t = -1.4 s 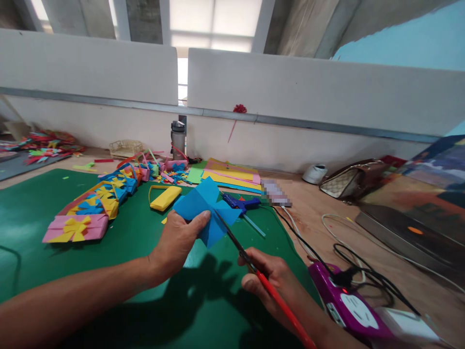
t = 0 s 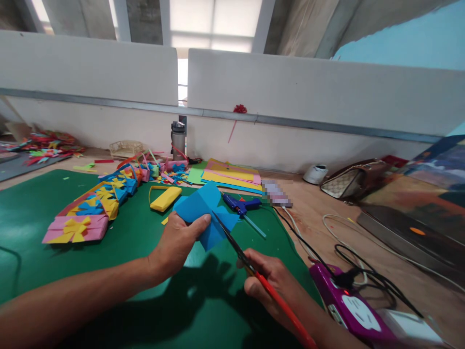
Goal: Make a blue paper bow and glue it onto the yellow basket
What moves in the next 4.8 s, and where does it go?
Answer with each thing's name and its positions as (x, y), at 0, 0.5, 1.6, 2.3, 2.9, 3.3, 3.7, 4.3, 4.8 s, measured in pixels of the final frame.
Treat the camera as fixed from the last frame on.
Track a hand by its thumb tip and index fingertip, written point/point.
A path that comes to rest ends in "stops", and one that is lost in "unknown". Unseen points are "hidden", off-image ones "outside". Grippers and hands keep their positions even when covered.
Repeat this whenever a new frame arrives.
blue paper bow cutout: (209, 213) (208, 214) (195, 194) (200, 204) (201, 202) (202, 204) (204, 207) (213, 218) (212, 218)
left hand: (211, 213)/(204, 228) (212, 213)/(209, 225) (201, 191)/(199, 186) (206, 202)/(205, 197) (206, 201)/(205, 193) (207, 204)/(206, 199) (210, 208)/(208, 205) (216, 218)/(214, 214) (215, 220)/(211, 227)

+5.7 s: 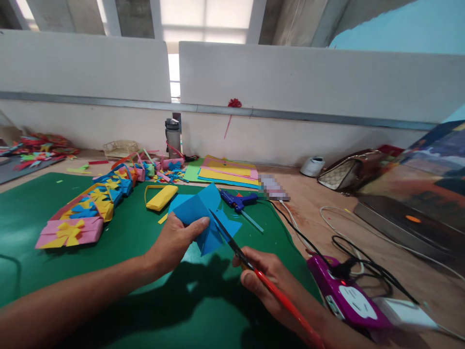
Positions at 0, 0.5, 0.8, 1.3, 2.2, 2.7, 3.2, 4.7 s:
blue paper bow cutout: (206, 217) (207, 217) (207, 217) (206, 218) (190, 197) (204, 226) (217, 246) (219, 257)
scissors with red and yellow handles: (253, 269) (253, 268) (252, 268) (252, 269) (253, 265) (229, 279) (249, 308) (249, 308)
left hand: (209, 216)/(209, 224) (209, 216)/(206, 228) (208, 216)/(206, 228) (209, 216)/(211, 221) (197, 197)/(194, 199) (212, 223)/(213, 218) (221, 244)/(218, 242) (229, 257)/(230, 236)
right hand: (235, 269)/(235, 274) (234, 268)/(236, 277) (235, 270)/(240, 278) (236, 268)/(240, 277) (240, 281)/(245, 267) (229, 262)/(226, 260) (231, 261)/(251, 283) (231, 267)/(228, 268)

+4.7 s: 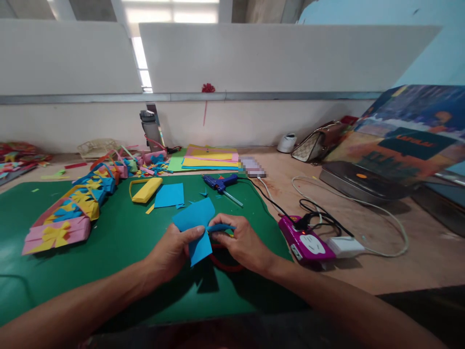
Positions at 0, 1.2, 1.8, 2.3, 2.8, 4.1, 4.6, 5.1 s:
blue paper bow cutout: (201, 228) (196, 222) (200, 234) (223, 194) (208, 204) (173, 193) (166, 188) (162, 184)
scissors with red and yellow handles: (222, 258) (222, 258) (222, 258) (222, 258) (222, 258) (210, 241) (210, 236) (228, 213)
left hand: (208, 225)/(210, 210) (200, 219)/(197, 223) (189, 231)/(194, 235) (185, 204)/(180, 184) (202, 210)/(205, 211) (179, 192)/(175, 189) (170, 188)/(169, 184) (165, 186)/(163, 179)
right hand: (211, 234)/(209, 235) (223, 228)/(217, 233) (205, 237)/(201, 221) (223, 198)/(221, 210) (211, 208)/(202, 221) (218, 228)/(217, 225) (218, 241)/(211, 227) (215, 215)/(217, 202)

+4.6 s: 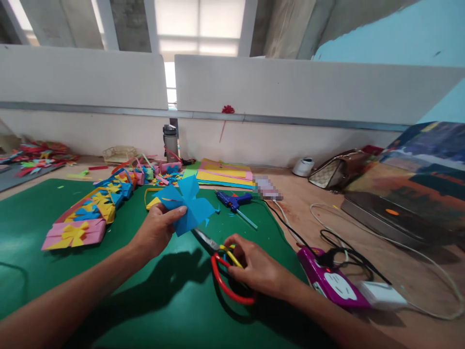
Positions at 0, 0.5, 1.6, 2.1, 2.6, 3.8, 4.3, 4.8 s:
blue paper bow cutout: (186, 204) (182, 199) (198, 200) (201, 207) stops
scissors with red and yellow handles: (224, 260) (249, 239) (255, 248) stops
left hand: (191, 205)/(188, 199) (187, 202)/(183, 194) (200, 202)/(198, 198) (204, 209)/(198, 208) (204, 207)/(195, 205) (204, 208)/(198, 205) stops
right hand: (230, 267)/(223, 249) (235, 238)/(233, 224) (251, 270)/(244, 255) (242, 275)/(242, 257) (244, 277)/(242, 257) (248, 271)/(244, 260) (247, 270)/(249, 261) (249, 273)/(248, 260)

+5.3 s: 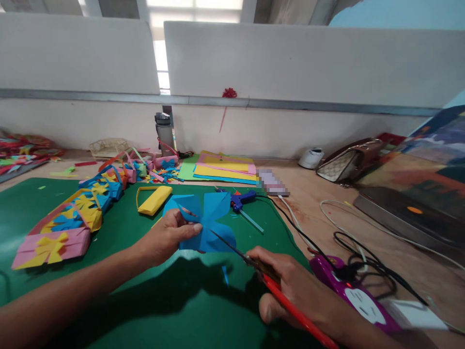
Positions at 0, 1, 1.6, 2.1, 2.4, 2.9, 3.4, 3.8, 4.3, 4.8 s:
blue paper bow cutout: (204, 223) (205, 224) (206, 225) (207, 225) (204, 230) (203, 233) (201, 229) (185, 207) (188, 205) (189, 210)
scissors with red and yellow handles: (262, 274) (263, 275) (262, 273) (263, 272) (260, 275) (259, 275) (263, 271) (267, 261) (259, 279) (256, 284)
left hand: (207, 225)/(199, 224) (210, 226)/(205, 226) (210, 227)/(209, 232) (197, 220)/(201, 204) (195, 239)/(204, 218) (192, 235)/(195, 243) (186, 228)/(184, 236) (185, 211)/(181, 212) (190, 208)/(187, 208) (192, 213)/(188, 213)
right hand: (255, 307)/(250, 276) (255, 300)/(257, 284) (254, 294)/(255, 282) (251, 294)/(258, 283) (248, 293)/(258, 286) (251, 288)/(256, 283) (267, 293)/(249, 269) (260, 279)/(248, 260) (254, 311)/(247, 285) (250, 309)/(248, 287)

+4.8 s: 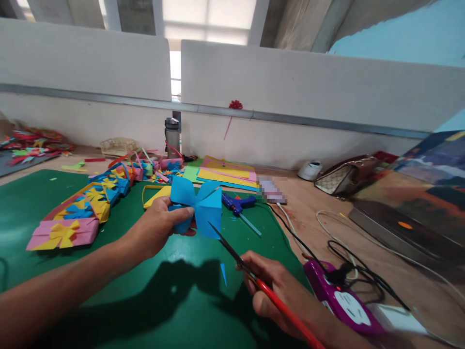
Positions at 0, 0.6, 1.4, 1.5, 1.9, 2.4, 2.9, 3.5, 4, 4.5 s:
blue paper bow cutout: (197, 207) (199, 210) (199, 211) (199, 210) (199, 211) (202, 214) (204, 218) (205, 220) stops
left hand: (200, 209)/(195, 210) (203, 212)/(197, 212) (202, 213)/(198, 214) (202, 212)/(198, 214) (202, 213)/(198, 214) (205, 215)/(199, 219) (206, 221)/(204, 226) (208, 222)/(205, 226) stops

